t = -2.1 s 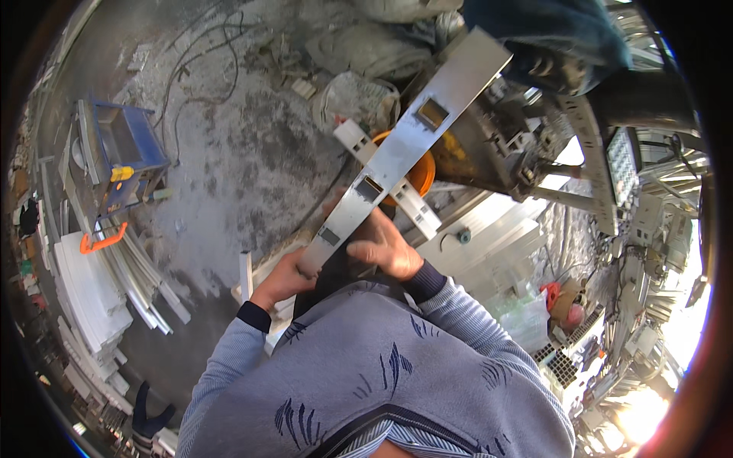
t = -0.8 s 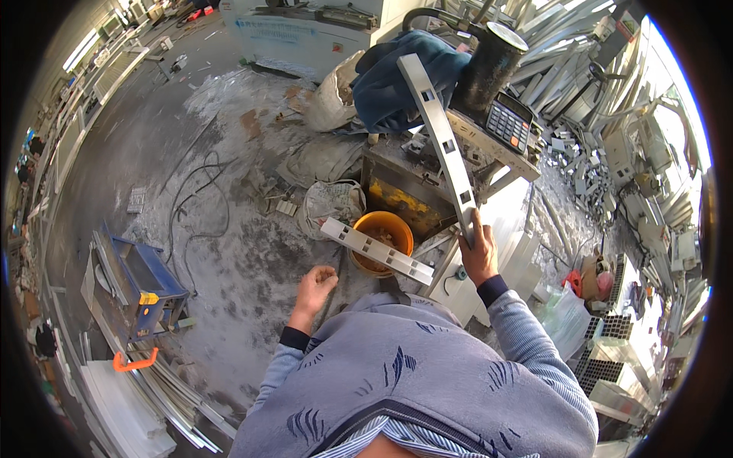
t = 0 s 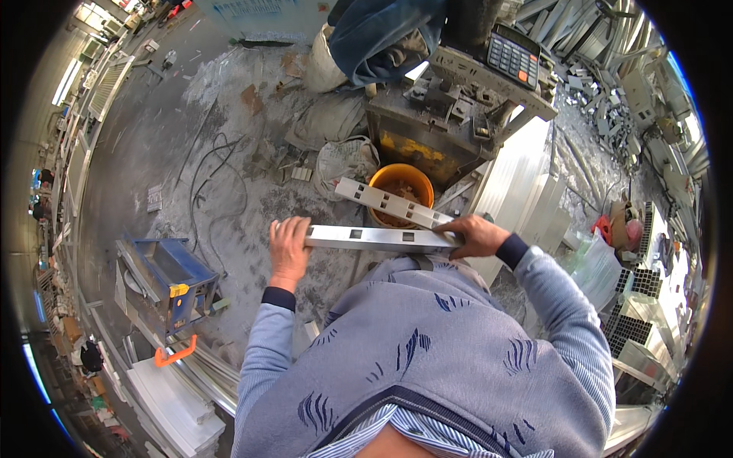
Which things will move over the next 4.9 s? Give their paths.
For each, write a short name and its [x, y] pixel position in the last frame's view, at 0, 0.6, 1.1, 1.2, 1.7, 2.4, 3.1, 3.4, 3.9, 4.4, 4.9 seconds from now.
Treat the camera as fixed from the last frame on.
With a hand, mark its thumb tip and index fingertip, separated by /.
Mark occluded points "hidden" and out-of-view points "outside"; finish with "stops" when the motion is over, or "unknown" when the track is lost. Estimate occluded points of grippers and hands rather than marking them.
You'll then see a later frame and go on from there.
aluminum tube with square cutouts: [381, 238] [400, 221] [407, 200] [408, 200] [411, 189] [411, 185] [414, 174] [418, 166] stops
left hand: [312, 247]/[309, 219] [352, 283]/[340, 289] [383, 286]/[373, 275] [384, 286]/[372, 274] [388, 268]/[374, 262] [386, 272]/[370, 260] [395, 242]/[381, 236] [403, 224]/[389, 218] [403, 222]/[390, 217] [405, 221]/[390, 215] [408, 218]/[391, 213]
right hand: [451, 256]/[436, 229] [425, 190]/[439, 184] [418, 167]/[423, 156] [419, 168]/[424, 156] [423, 154]/[426, 147] [425, 152]/[425, 147] [425, 167]/[435, 147] [432, 182]/[439, 163] [482, 166]/[484, 151] [486, 158]/[487, 137] [463, 161]/[469, 139]

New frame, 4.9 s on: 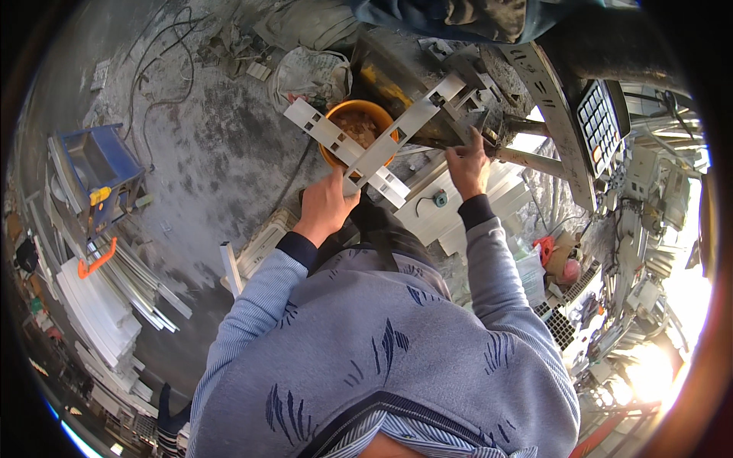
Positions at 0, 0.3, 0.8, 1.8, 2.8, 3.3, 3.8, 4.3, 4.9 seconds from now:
aluminum tube with square cutouts: [402, 129] [397, 131] [380, 137] [370, 147] [251, 133] [430, 202] [374, 199] [340, 140] [336, 142]
left hand: [359, 191]/[341, 177] [360, 191]/[341, 176] [363, 192]/[347, 176] [358, 197]/[349, 183] [296, 225]/[280, 184] [265, 226]/[260, 218] [273, 281]/[272, 281] [322, 351]/[324, 352] [331, 355]/[331, 355]
right hand: [451, 149]/[470, 127] [421, 110]/[420, 109] [418, 97]/[413, 101] [423, 96]/[418, 100] [376, 85]/[436, 46] [451, 185]/[481, 158] [402, 194]/[407, 180] [363, 150]/[368, 132] [361, 153]/[365, 137]

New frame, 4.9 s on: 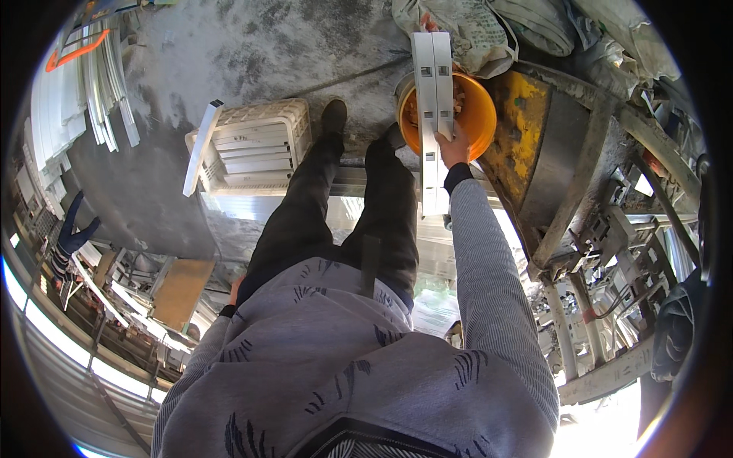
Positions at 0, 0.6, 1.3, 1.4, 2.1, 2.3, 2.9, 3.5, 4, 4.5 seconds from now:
aluminum tube with a dark end mark: [200, 148] [200, 148] [200, 148] [200, 148] [206, 134] [227, 149] [236, 161] [245, 154] stops
plain aluminum tube: hidden hidden hidden hidden hidden hidden hidden [238, 144] [287, 100] [324, 146]
left hand: [251, 278]/[251, 276] [259, 278]/[260, 275] [245, 168]/[234, 163] [239, 159]/[226, 153] [233, 121]/[223, 108] [259, 121]/[251, 114] [269, 132]/[259, 119] [337, 170]/[342, 142] [298, 139]/[305, 126] [173, 141]/[168, 126]
right hand: [436, 133]/[452, 121] [450, 139]/[455, 129] [463, 205]/[472, 192] [461, 216]/[469, 203] [448, 254]/[447, 252] [446, 249]/[445, 249] [449, 233]/[453, 229] [355, 157]/[366, 124] [469, 175]/[468, 154] [539, 201]/[526, 171]

